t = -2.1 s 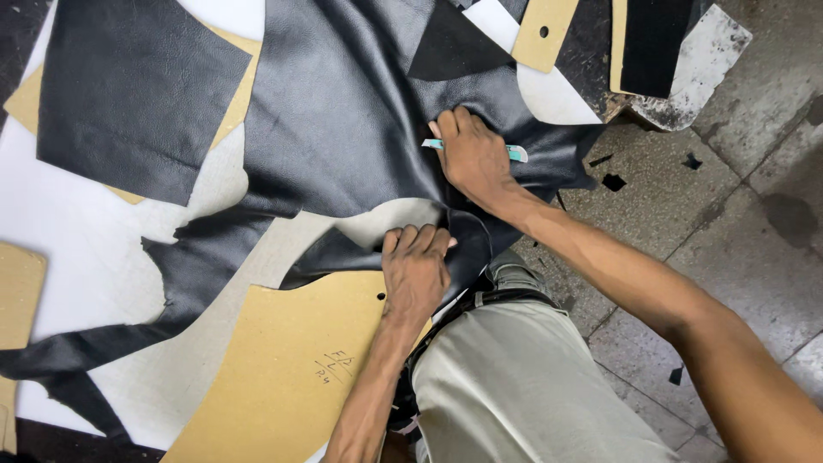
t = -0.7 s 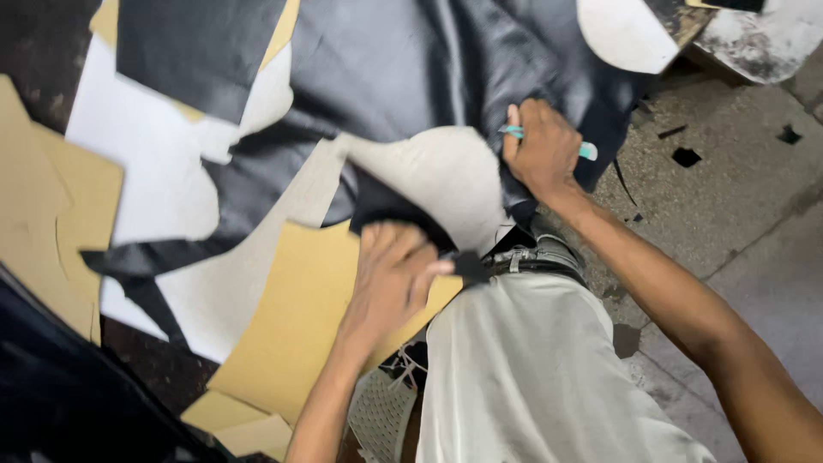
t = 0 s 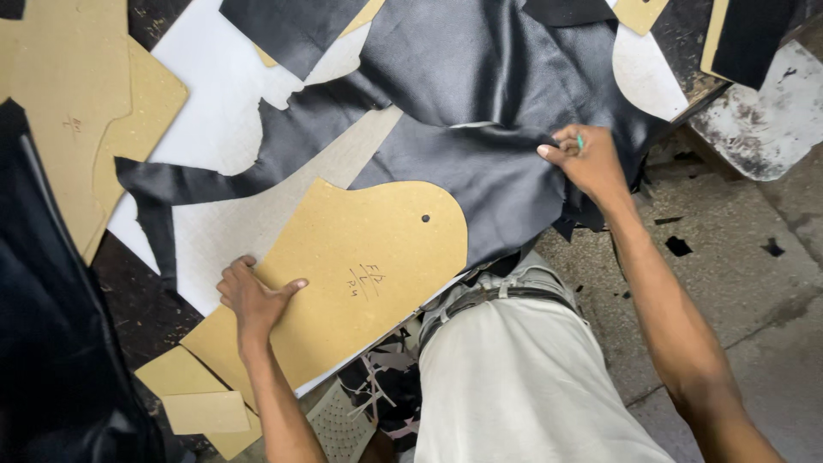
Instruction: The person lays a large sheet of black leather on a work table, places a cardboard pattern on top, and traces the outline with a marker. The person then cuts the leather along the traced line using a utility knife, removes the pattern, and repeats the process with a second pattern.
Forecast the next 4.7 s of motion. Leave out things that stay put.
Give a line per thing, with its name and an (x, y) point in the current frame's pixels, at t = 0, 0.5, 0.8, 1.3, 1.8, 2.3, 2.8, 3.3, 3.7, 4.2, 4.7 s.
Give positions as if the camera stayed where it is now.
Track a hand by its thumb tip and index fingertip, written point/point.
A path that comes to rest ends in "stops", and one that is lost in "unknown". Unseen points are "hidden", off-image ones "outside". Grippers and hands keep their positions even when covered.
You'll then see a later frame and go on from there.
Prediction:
teal utility knife: (581, 144) (590, 163) (590, 163) (583, 158) (585, 165) (553, 185) (307, 168) (316, 189) (425, 212) (390, 191) (392, 251)
large black leather sheet: (482, 71) (485, 77) (486, 73) (493, 32) stops
cardboard sleeve pattern with rounded end: (341, 283) (346, 293) (395, 248) (426, 211) (442, 210) (69, 77) (105, 39) stops
sleeve-shaped black leather piece: (463, 186) (463, 186) (463, 186) (430, 220) (411, 167) (143, 11) (139, 2) stops
V-shaped black leather scrap: (154, 193) (154, 193) (154, 193) (154, 193) (154, 193) (151, 185) (147, 177) (138, 180) (231, 222) (274, 195) (324, 252)
left hand: (306, 284)/(252, 260) (282, 282)/(274, 285) (326, 230)/(313, 232) (376, 223)/(327, 173) (357, 253)/(348, 221) (107, 112)/(89, 82) (253, 162)/(245, 166) (234, 160)/(231, 164) (320, 231)/(305, 212) (266, 265)/(268, 276) (365, 303)/(358, 311)
right hand: (542, 151)/(550, 151) (549, 146)/(551, 144) (548, 141)/(550, 145) (536, 154)/(537, 148) (549, 163)/(537, 158) (526, 187)/(519, 183) (311, 179)/(303, 157) (328, 203)/(313, 167) (413, 193)/(412, 200) (381, 209)/(395, 196) (382, 270)/(376, 262)

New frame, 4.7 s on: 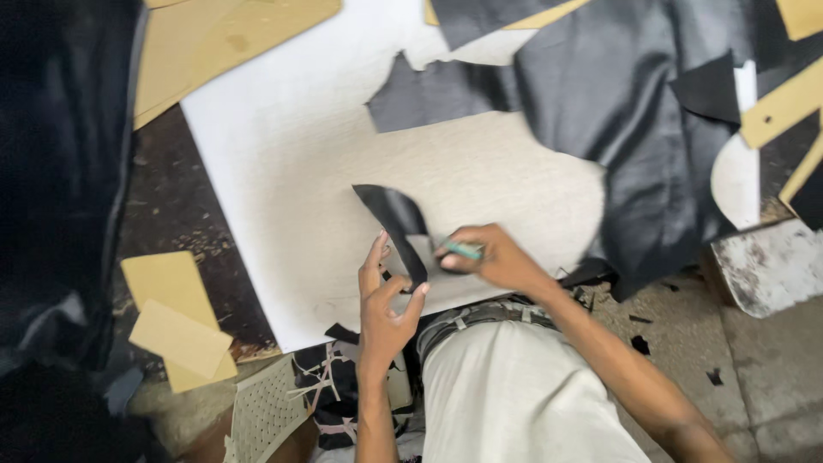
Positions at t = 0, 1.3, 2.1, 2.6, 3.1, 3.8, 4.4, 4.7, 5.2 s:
teal utility knife: (463, 251) (801, 239) (651, 185) (654, 232) (651, 214) (650, 212) (666, 209) (679, 211) (674, 215)
large black leather sheet: (630, 116) (578, 220) (486, 149) (483, 189) (492, 184) (487, 188) (483, 199) (475, 203) (495, 198)
left hand: (419, 290)/(409, 295) (439, 222)/(409, 218) (309, 304)/(296, 286) (305, 319)/(310, 308) (234, 299)/(270, 273) (279, 275)/(253, 250) (284, 274)/(275, 268) (286, 270)/(262, 262) (344, 202)/(336, 175)
right hand: (446, 265)/(440, 256) (740, 232)/(755, 228) (624, 180)/(627, 185) (624, 229)/(630, 243) (617, 218)/(633, 229) (622, 216)/(634, 229) (639, 207)/(652, 214) stops

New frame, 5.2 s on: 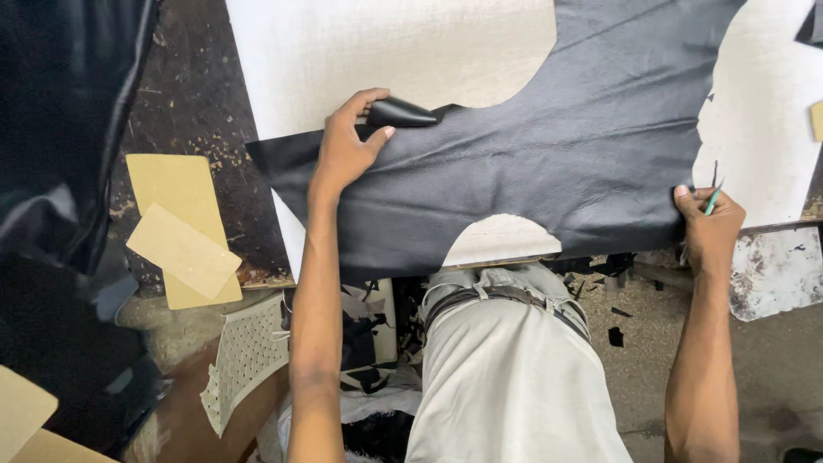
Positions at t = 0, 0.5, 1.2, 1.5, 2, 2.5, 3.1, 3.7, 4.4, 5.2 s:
teal utility knife: (712, 201) (704, 197) (713, 225) (683, 237) (579, 210) (594, 223) (596, 223) (718, 210) outside (797, 171)
large black leather sheet: (540, 154) (575, 151) (549, 136) (577, 134) (540, 120) (540, 120) (540, 120) (540, 120) (540, 120) (404, 157)
cardboard yoke pattern with red lettering: outside outside outside outside outside outside outside (483, 78) (659, 146) (612, 121)
left hand: (386, 129)/(384, 96) (415, 144)/(385, 111) (671, 137)/(655, 93) (393, 195)/(354, 181) (287, 67)/(282, 47) outside outside (438, 120)/(415, 103) (521, 186)/(524, 167) (418, 233)/(379, 215)
right hand: (678, 188)/(686, 201) (677, 194)/(679, 210) (683, 223)/(685, 213) (672, 218)/(675, 206) (570, 193)/(563, 190) (583, 196)/(577, 193) (585, 196)/(577, 193) (690, 185)/(696, 176) (785, 186)/(796, 165) (760, 145)/(756, 148)

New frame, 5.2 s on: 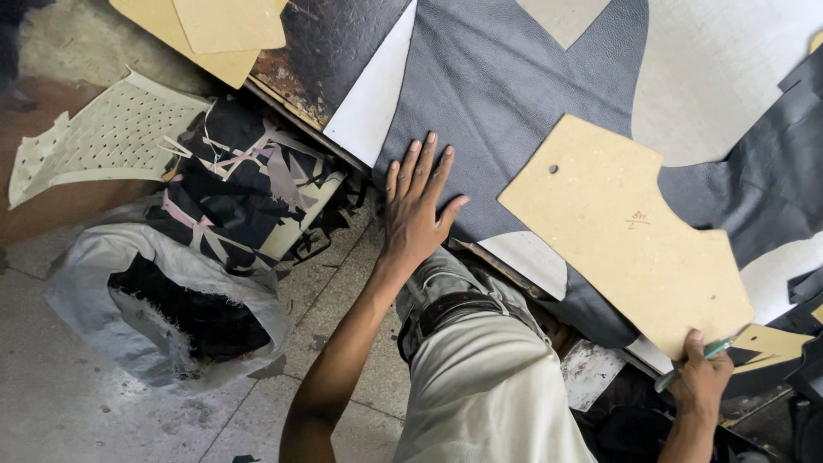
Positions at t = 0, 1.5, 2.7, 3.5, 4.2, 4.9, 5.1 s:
teal utility knife: (697, 361) (640, 297) (631, 302) (613, 323) (626, 298) stops
large black leather sheet: (527, 122) (604, 218) stops
cardboard yoke pattern with red lettering: (624, 231) (565, 176) (586, 193) (603, 208) (573, 191) (563, 188) (564, 186)
left hand: (465, 198)/(449, 149) (427, 147)/(432, 135) (458, 177)/(448, 120) (460, 175)/(457, 123) (411, 146)/(422, 123) (419, 153)/(425, 136) (417, 153)/(426, 136)
right hand: (695, 329)/(688, 329) (625, 280)/(613, 287) (631, 289)/(616, 300) (602, 319)/(602, 315) (586, 290)/(632, 283) (580, 295)/(631, 281) (581, 295)/(633, 280)

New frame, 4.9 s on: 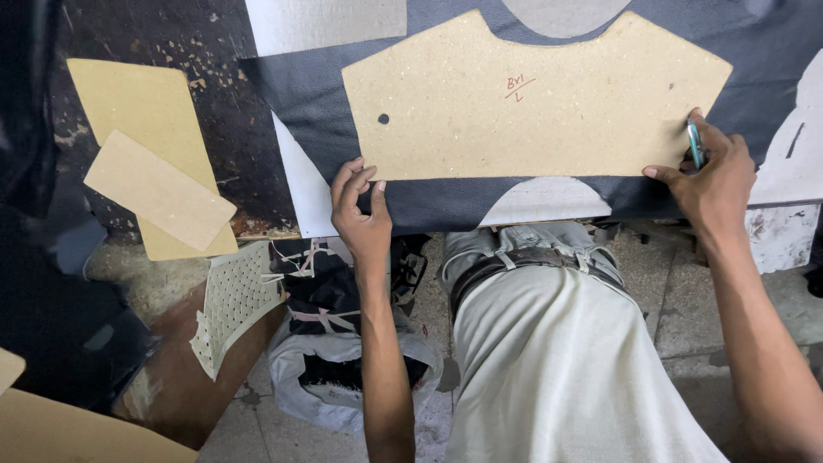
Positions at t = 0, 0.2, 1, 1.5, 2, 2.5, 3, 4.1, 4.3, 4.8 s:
teal utility knife: (694, 143) (695, 145) (685, 164) (680, 164) (688, 152) (705, 128) (715, 125) (402, 92) (397, 90) outside
cardboard yoke pattern with red lettering: (527, 105) (526, 104) (522, 107) (519, 109) (520, 108) (564, 101) (606, 107) (516, 96) stops
left hand: (382, 183)/(374, 168) (380, 184)/(374, 168) (379, 186)/(378, 177) (374, 186)/(376, 180) (375, 187)/(376, 180) (504, 217)/(510, 225) (581, 226)/(587, 226) (515, 151)/(454, 106) (521, 148)/(462, 103) (517, 151)/(447, 90)
right hand: (646, 174)/(697, 120) (646, 174)/(699, 117) (646, 181)/(691, 131) (643, 181)/(690, 133) (638, 177)/(693, 130) (654, 159)/(706, 113) (675, 152)/(717, 121) (433, 126)/(399, 144) (430, 126)/(399, 145) (425, 14)/(398, 40)

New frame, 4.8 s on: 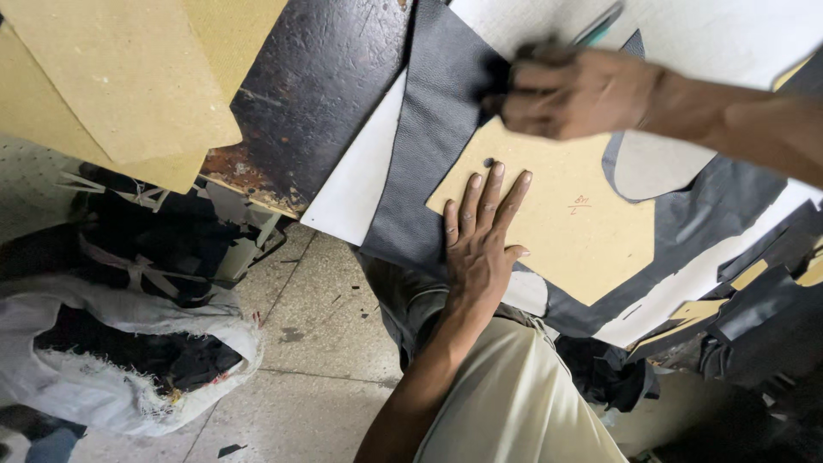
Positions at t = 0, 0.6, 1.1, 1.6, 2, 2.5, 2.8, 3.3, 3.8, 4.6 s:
teal utility knife: (566, 54) (523, 114) (648, 165) (593, 166) (587, 159) (584, 195) (618, 226) (655, 222) (705, 185) (672, 201)
pointed black leather offcut: hidden hidden (599, 102) (599, 102) (599, 102) (599, 102) (599, 102) (599, 102) (599, 102) (724, 132)
left hand: (524, 254)/(524, 180) (520, 257)/(516, 187) (518, 257)/(508, 181) (515, 255)/(500, 172) (514, 257)/(498, 168) (511, 256)/(493, 165) (511, 257)/(487, 168) (513, 262)/(484, 174) (520, 261)/(501, 172) (508, 247)/(500, 155)
right hand: (553, 109)/(520, 109) (517, 124)/(512, 100) (610, 164)/(616, 132) (590, 167)/(598, 150) (584, 169)/(594, 147) (563, 211)/(585, 170) (585, 232)/(601, 191) (616, 241)/(612, 206) (674, 206)/(652, 187) (721, 116)/(724, 128)

